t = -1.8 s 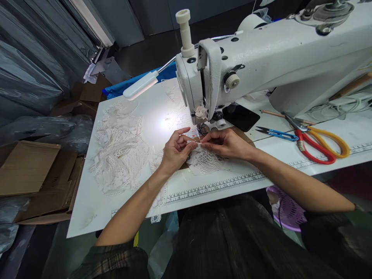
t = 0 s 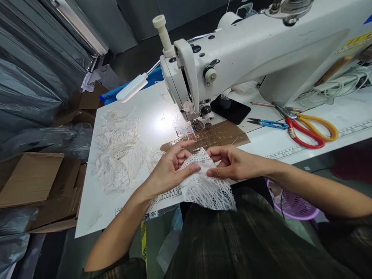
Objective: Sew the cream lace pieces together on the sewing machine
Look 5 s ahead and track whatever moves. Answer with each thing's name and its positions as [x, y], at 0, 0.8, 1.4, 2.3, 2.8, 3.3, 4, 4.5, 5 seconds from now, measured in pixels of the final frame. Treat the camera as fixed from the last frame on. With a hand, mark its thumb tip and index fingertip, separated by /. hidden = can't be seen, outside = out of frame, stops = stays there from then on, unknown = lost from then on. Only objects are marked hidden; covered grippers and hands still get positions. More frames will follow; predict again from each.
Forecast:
cream lace panel: [205, 180] [195, 154] [195, 153] [195, 151] [191, 149] [194, 150] [196, 150] [191, 152] [195, 153]
left hand: [202, 167]/[198, 143] [195, 145]/[189, 130] [196, 143]/[187, 128] [195, 142]/[185, 126] [190, 136]/[185, 123] [190, 135]/[194, 139] [193, 148]/[196, 138] [177, 157]/[196, 141] [198, 150]/[199, 137]
right hand: [205, 176]/[205, 168] [194, 142]/[193, 137] [196, 142]/[191, 134] [194, 137]/[191, 131] [202, 134]/[200, 133] [208, 146]/[196, 146] [209, 148]/[200, 152] [210, 158]/[203, 162] [210, 159]/[203, 162]

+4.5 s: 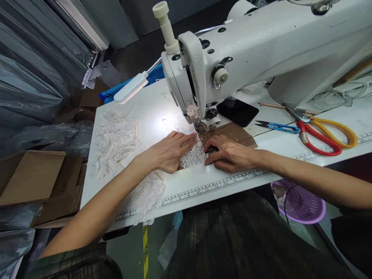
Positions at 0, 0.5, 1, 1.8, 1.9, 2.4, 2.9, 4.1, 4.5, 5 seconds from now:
cream lace panel: [194, 156] [198, 158] [197, 156] [198, 153] [197, 152] [194, 152] [195, 156] [194, 149] [194, 149] [194, 145]
left hand: [179, 161]/[198, 144] [201, 154]/[202, 140] [198, 154]/[200, 140] [197, 152]/[197, 139] [197, 153]/[197, 139] [185, 141]/[185, 137] [196, 154]/[195, 147] [196, 168]/[197, 167] [197, 169]/[198, 168] [193, 163]/[193, 165]
right hand: [214, 164]/[206, 167] [214, 164]/[206, 167] [215, 163]/[206, 166] [208, 143]/[196, 140] [208, 143]/[196, 139] [208, 141]/[197, 139] [206, 142]/[195, 138] [209, 141]/[197, 137] [210, 144]/[197, 143] [213, 139]/[201, 137]

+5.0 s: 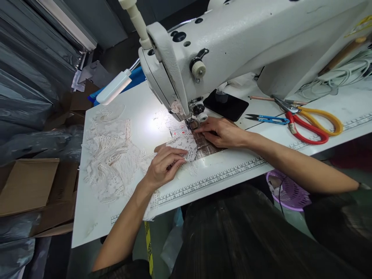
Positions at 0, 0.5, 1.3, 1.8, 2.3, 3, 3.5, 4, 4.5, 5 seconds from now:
cream lace panel: [185, 143] [185, 146] [184, 150] [180, 153] [182, 152] [182, 152] [184, 151] [182, 150] stops
left hand: [185, 162]/[185, 163] [188, 166]/[188, 168] [186, 167]/[186, 160] [175, 142]/[171, 146] [177, 138]/[170, 132] [173, 138]/[168, 131] [183, 156]/[183, 149] [186, 164]/[186, 165] [183, 160]/[183, 162] [189, 164]/[189, 165]
right hand: [204, 135]/[193, 135] [202, 142]/[191, 141] [206, 151]/[193, 153] [202, 151]/[191, 151] [197, 140]/[186, 138] [197, 142]/[187, 139] [200, 135]/[189, 133] [195, 141]/[186, 138] [201, 142]/[189, 143] [199, 143]/[188, 141]

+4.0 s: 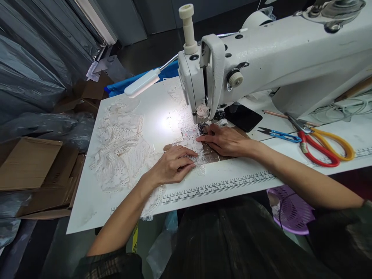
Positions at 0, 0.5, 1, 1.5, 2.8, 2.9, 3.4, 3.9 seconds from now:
left hand: [196, 165]/[195, 167] [193, 161]/[193, 163] [199, 166]/[199, 167] [198, 167]/[199, 167] [187, 138]/[184, 140] [187, 137]/[184, 140] [186, 137]/[184, 135] [198, 156]/[196, 150]
right hand: [206, 145]/[197, 141] [212, 147]/[201, 145] [210, 147]/[199, 144] [213, 154]/[200, 154] stops

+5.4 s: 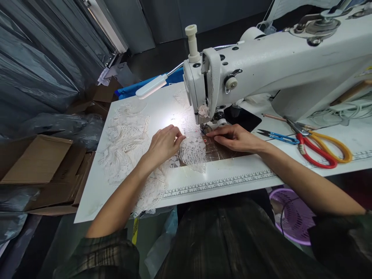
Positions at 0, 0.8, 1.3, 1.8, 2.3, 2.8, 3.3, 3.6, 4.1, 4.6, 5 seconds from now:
cream lace panel: [192, 151] [208, 149] [208, 149] [206, 148] [192, 158] [193, 152] stops
left hand: [188, 139]/[183, 143] [193, 160]/[194, 152] [191, 159]/[192, 150] [192, 154]/[189, 145] [189, 155]/[184, 141] [188, 149]/[178, 136] [188, 147]/[178, 136] [188, 149]/[179, 137] [188, 148]/[179, 137] [188, 146]/[178, 136] [186, 146]/[177, 134]
right hand: [213, 142]/[204, 140] [220, 140]/[219, 137] [219, 133]/[220, 137] [220, 143]/[218, 136] [208, 144]/[203, 141] [210, 146]/[200, 141] [212, 140]/[202, 139] [213, 138]/[204, 137] [214, 153]/[203, 152] stops

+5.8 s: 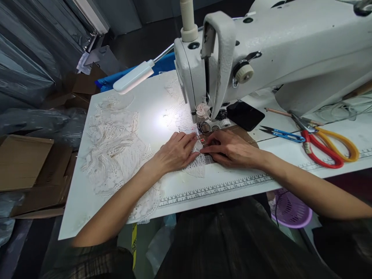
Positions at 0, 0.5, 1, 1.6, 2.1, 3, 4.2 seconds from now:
cream lace panel: [196, 159] [197, 154] [199, 153] [198, 153] [199, 153] [201, 150] [197, 141]
left hand: [198, 155]/[199, 142] [199, 145]/[201, 134] [198, 144]/[200, 134] [198, 144]/[202, 134] [198, 144]/[201, 142] [200, 141]/[200, 132] [199, 153]/[197, 153]
right hand: [211, 156]/[201, 154] [210, 151]/[200, 148] [210, 150]/[201, 146] [210, 150]/[201, 147] [210, 150]/[201, 147] [209, 145]/[201, 139] [220, 138]/[210, 135]

